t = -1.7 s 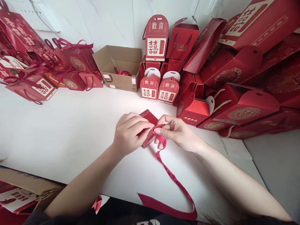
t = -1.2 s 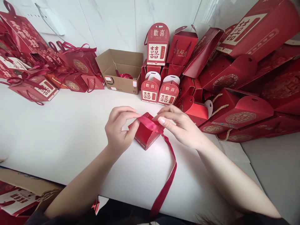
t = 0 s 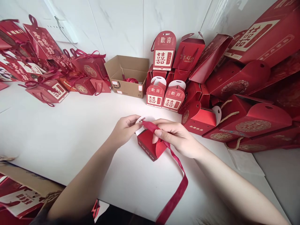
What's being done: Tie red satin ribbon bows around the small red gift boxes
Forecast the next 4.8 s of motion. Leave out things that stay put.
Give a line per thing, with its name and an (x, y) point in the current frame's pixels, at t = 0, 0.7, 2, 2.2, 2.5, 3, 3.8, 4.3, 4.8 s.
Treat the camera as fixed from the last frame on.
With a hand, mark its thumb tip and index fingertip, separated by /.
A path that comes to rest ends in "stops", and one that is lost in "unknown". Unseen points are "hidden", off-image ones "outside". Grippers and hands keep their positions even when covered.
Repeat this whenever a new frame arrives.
small red gift box: (152, 142) (153, 141) (158, 140) (158, 140) (158, 141) (161, 143) (165, 144) (166, 139) (166, 139)
red satin ribbon: (179, 162) (181, 166) (181, 163) (182, 163) (183, 163) (186, 165) (186, 171) (164, 131) (160, 131)
left hand: (146, 122)/(148, 122) (143, 117)/(147, 126) (146, 122)/(146, 129) (147, 122)/(147, 128) (148, 121)/(147, 128) (146, 124)/(142, 131) (153, 127)/(149, 137) (116, 108)/(113, 113) (109, 106)/(110, 107)
right hand: (155, 131)/(154, 145) (162, 135)/(172, 141) (167, 122)/(168, 108) (167, 119)/(162, 117) (160, 129)/(158, 121) (162, 140)/(164, 143) (155, 126)/(159, 136) (193, 134)/(186, 136) (181, 153)/(178, 144)

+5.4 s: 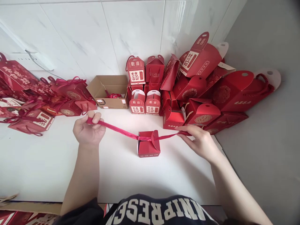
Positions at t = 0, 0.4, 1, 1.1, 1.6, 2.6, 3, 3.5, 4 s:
small red gift box: (149, 144) (142, 139) (148, 134) (148, 134) (149, 133) (145, 131) (154, 132) (153, 134) (153, 137)
red satin ribbon: (143, 138) (142, 131) (159, 104) (157, 102) (155, 101) (148, 100) (155, 99) (152, 102) (155, 104)
left hand: (87, 116)/(86, 122) (123, 96)/(122, 105) (156, 90)/(158, 99) (159, 86)/(157, 95) (156, 111)/(156, 108) (152, 94)/(152, 101) (160, 135)/(154, 117) (157, 130)/(156, 122) (157, 131)/(157, 127)
right hand: (180, 135)/(177, 132) (165, 118)/(161, 119) (161, 106)/(160, 107) (158, 107)/(158, 108) (156, 107)/(160, 107) (147, 108)/(147, 110) (154, 96)/(156, 100) (152, 96)/(154, 101) (156, 94)/(157, 100)

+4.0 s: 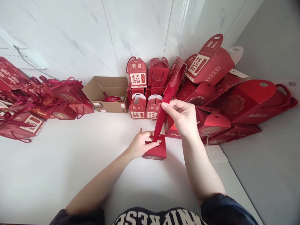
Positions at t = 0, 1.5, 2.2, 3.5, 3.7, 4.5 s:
small red gift box: (155, 148) (151, 150) (163, 144) (158, 156) stops
red satin ribbon: (162, 116) (165, 117) (172, 123) (174, 130) (173, 134) (173, 138)
left hand: (160, 143)/(160, 137) (152, 147)/(148, 142) (163, 150)/(167, 136) (156, 151)/(165, 150) (158, 154)/(164, 152) (159, 156)/(162, 154)
right hand: (163, 104)/(163, 110) (169, 108)/(168, 117) (177, 113)/(178, 122) (188, 110)/(183, 117) (184, 116)/(181, 124) (189, 125)/(184, 132)

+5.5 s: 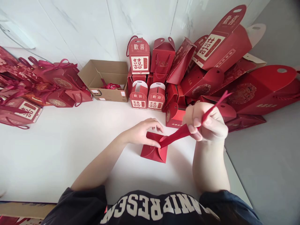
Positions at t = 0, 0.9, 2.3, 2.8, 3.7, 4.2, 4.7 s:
small red gift box: (155, 148) (158, 146) (161, 140) (157, 143) (153, 143) (156, 142) hidden
red satin ribbon: (180, 133) (168, 116) (169, 114) (168, 116) (159, 123) (161, 118) (146, 127)
left hand: (160, 148)/(163, 137) (166, 151)/(163, 144) (166, 137)/(165, 129) (161, 141)/(160, 138) (158, 137)/(161, 124) (161, 139)/(159, 132) unknown
right hand: (203, 119)/(197, 125) (171, 105)/(170, 114) (174, 95)/(173, 106) (174, 96)/(174, 107) (156, 134)/(160, 134) (168, 111)/(167, 118) (154, 133)/(153, 138)

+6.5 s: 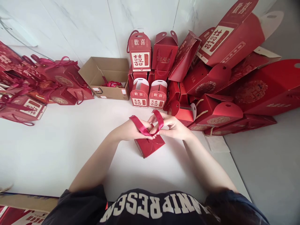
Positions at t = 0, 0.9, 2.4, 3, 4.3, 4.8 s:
small red gift box: (150, 142) (152, 142) (155, 140) (156, 139) (155, 140) (154, 141)
left hand: (153, 139)/(152, 138) (154, 132)/(153, 126) (158, 133)/(162, 120) (157, 129)/(161, 128) (157, 125)/(153, 132) (154, 128)/(148, 138)
right hand: (156, 135)/(152, 136) (149, 131)/(149, 132) (155, 125)/(162, 133) (157, 129)/(157, 129) (158, 132)/(160, 132) (161, 138)/(171, 139)

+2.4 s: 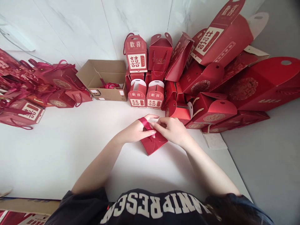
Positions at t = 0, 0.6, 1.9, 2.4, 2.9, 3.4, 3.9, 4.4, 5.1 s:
small red gift box: (153, 139) (154, 139) (153, 139) (152, 140) (149, 138) (147, 134) (148, 135) (149, 137) (148, 135)
red satin ribbon: (146, 125) (147, 126) (150, 132) (146, 132) (145, 130) (145, 129) (145, 129) (150, 139) (140, 133)
left hand: (156, 133)/(160, 119) (155, 128)/(158, 128) (154, 124)/(151, 132) (151, 127)/(146, 137) (149, 122)/(148, 132) (147, 117)/(146, 126) (151, 131)/(152, 131) (147, 131)/(152, 130) (145, 128)/(145, 129)
right hand: (152, 124)/(160, 132) (155, 128)/(155, 128) (156, 132)/(158, 132) (159, 137)/(169, 138) (157, 131)/(168, 133) (155, 138)/(159, 144) (154, 138)/(160, 143) (155, 126)/(151, 127) (151, 129)/(149, 130)

